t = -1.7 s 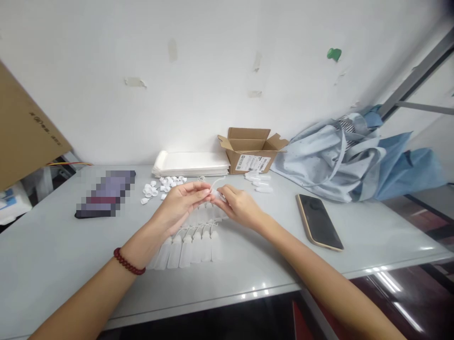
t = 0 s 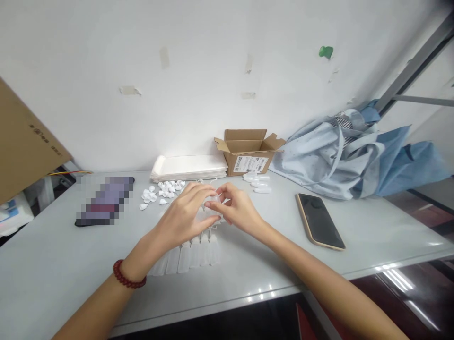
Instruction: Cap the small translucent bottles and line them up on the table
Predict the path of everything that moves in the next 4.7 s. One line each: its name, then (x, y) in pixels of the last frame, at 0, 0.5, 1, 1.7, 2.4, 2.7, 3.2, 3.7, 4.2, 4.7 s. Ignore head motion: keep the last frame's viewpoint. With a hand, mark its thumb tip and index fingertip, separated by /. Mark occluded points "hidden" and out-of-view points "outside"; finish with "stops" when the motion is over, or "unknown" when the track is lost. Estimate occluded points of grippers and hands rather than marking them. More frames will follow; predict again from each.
small translucent bottle: (215, 199) (225, 256) (223, 251) stops
small translucent bottle: (262, 190) (262, 190) (262, 190) (259, 188) (237, 183) (216, 195) (213, 196) (214, 201) (215, 196) (216, 202)
white needle-tip cap: (216, 191) (223, 240) (220, 237) stops
white needle-tip cap: hidden hidden hidden (202, 184) (193, 189) (207, 193) (205, 193) (212, 191) (214, 185) (215, 190)
left hand: (218, 216)/(221, 196) (220, 269)/(227, 249) (214, 242)/(215, 225) (202, 187)/(203, 189) (201, 186)/(194, 182) (211, 194)/(209, 191) (210, 193)/(211, 191) (211, 194)/(211, 195) (218, 206)/(218, 188) (219, 211)/(221, 192)
right hand: (205, 205)/(216, 197) (242, 267)/(243, 259) (235, 234)/(235, 235) (267, 188)/(260, 184) (236, 186)/(236, 182) (215, 201)/(215, 195) (214, 201)/(209, 196) (213, 195)/(207, 195) (218, 189)/(212, 185) (218, 195)/(215, 199)

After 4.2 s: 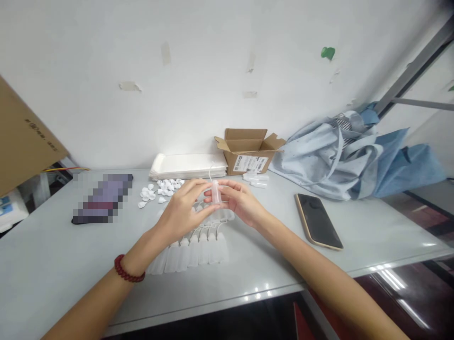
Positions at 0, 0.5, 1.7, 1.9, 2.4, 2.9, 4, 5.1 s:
small translucent bottle: (216, 195) (217, 200) (233, 251) (232, 250) (230, 245) stops
small translucent bottle: hidden hidden (260, 184) (260, 184) (260, 184) (255, 180) (240, 185) (214, 195)
white needle-tip cap: (214, 183) (215, 188) hidden hidden (227, 232) stops
white needle-tip cap: hidden hidden hidden hidden hidden (195, 184) (198, 184) (207, 191)
left hand: (218, 204)/(218, 187) (219, 209)/(221, 190) (239, 268)/(240, 251) (238, 261)/(233, 248) (224, 221)/(217, 217) (187, 189)/(195, 187) (198, 187)/(199, 189) (206, 191)/(206, 190)
right hand: (218, 187)/(212, 184) (218, 194)/(215, 197) (243, 246)/(245, 247) (243, 246)/(243, 246) (242, 231)/(241, 234) (257, 183)/(253, 178) (239, 189)/(237, 186) (215, 199)/(211, 194)

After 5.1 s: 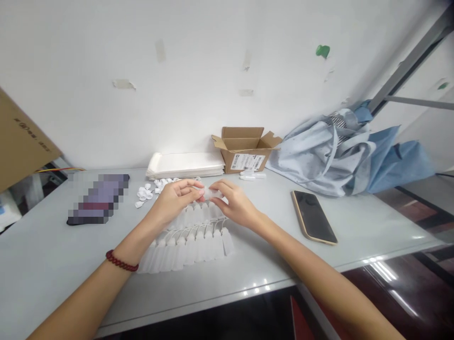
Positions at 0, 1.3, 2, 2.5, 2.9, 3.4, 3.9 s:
small translucent bottle: (211, 195) (209, 198) (215, 196) (233, 233) (238, 243) stops
white needle-tip cap: (204, 191) (205, 193) (215, 189) (231, 221) (231, 223) (232, 226) (232, 229)
left hand: (203, 190)/(203, 189) (209, 193)/(209, 195) (215, 210)/(219, 192) (233, 246)/(235, 227) (239, 255)/(241, 239) (236, 254)/(234, 239) (197, 197)/(193, 193)
right hand: (212, 198)/(208, 193) (207, 203)/(202, 190) (207, 197)/(216, 194) (241, 241)/(240, 233) (245, 237)/(243, 238) (242, 236)/(243, 238) (240, 203)/(242, 208)

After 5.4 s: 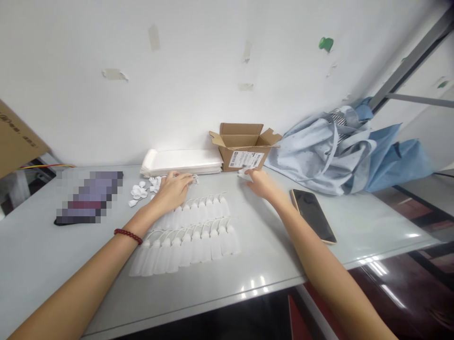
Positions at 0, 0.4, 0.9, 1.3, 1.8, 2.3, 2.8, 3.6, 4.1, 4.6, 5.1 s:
small translucent bottle: (245, 175) (245, 176) (244, 176) (242, 175) (221, 184) (211, 187) (208, 188) (211, 186) (214, 192) (237, 202) (234, 206)
white needle-tip cap: (194, 178) (194, 178) (193, 171) (187, 176) (202, 185) (203, 185) (203, 184) (209, 179) (212, 182) (234, 191) (233, 195)
left hand: (186, 185)/(196, 182) (185, 184)/(197, 181) (182, 178)/(194, 173) (186, 179)/(187, 178) (200, 185)/(200, 181) (202, 185)/(202, 181) (203, 185)/(203, 182) (205, 190)/(205, 188) (214, 202)/(214, 182) (234, 208)/(237, 196) (233, 214)/(235, 205)
right hand: (249, 183)/(246, 177) (250, 182)/(246, 178) (249, 182)/(245, 177) (247, 181)/(243, 175) (223, 189)/(215, 181) (217, 191)/(209, 185) (215, 195)/(206, 188) (209, 191)/(206, 182) (213, 187)/(204, 183) (237, 197)/(240, 205) (237, 205)/(238, 208)

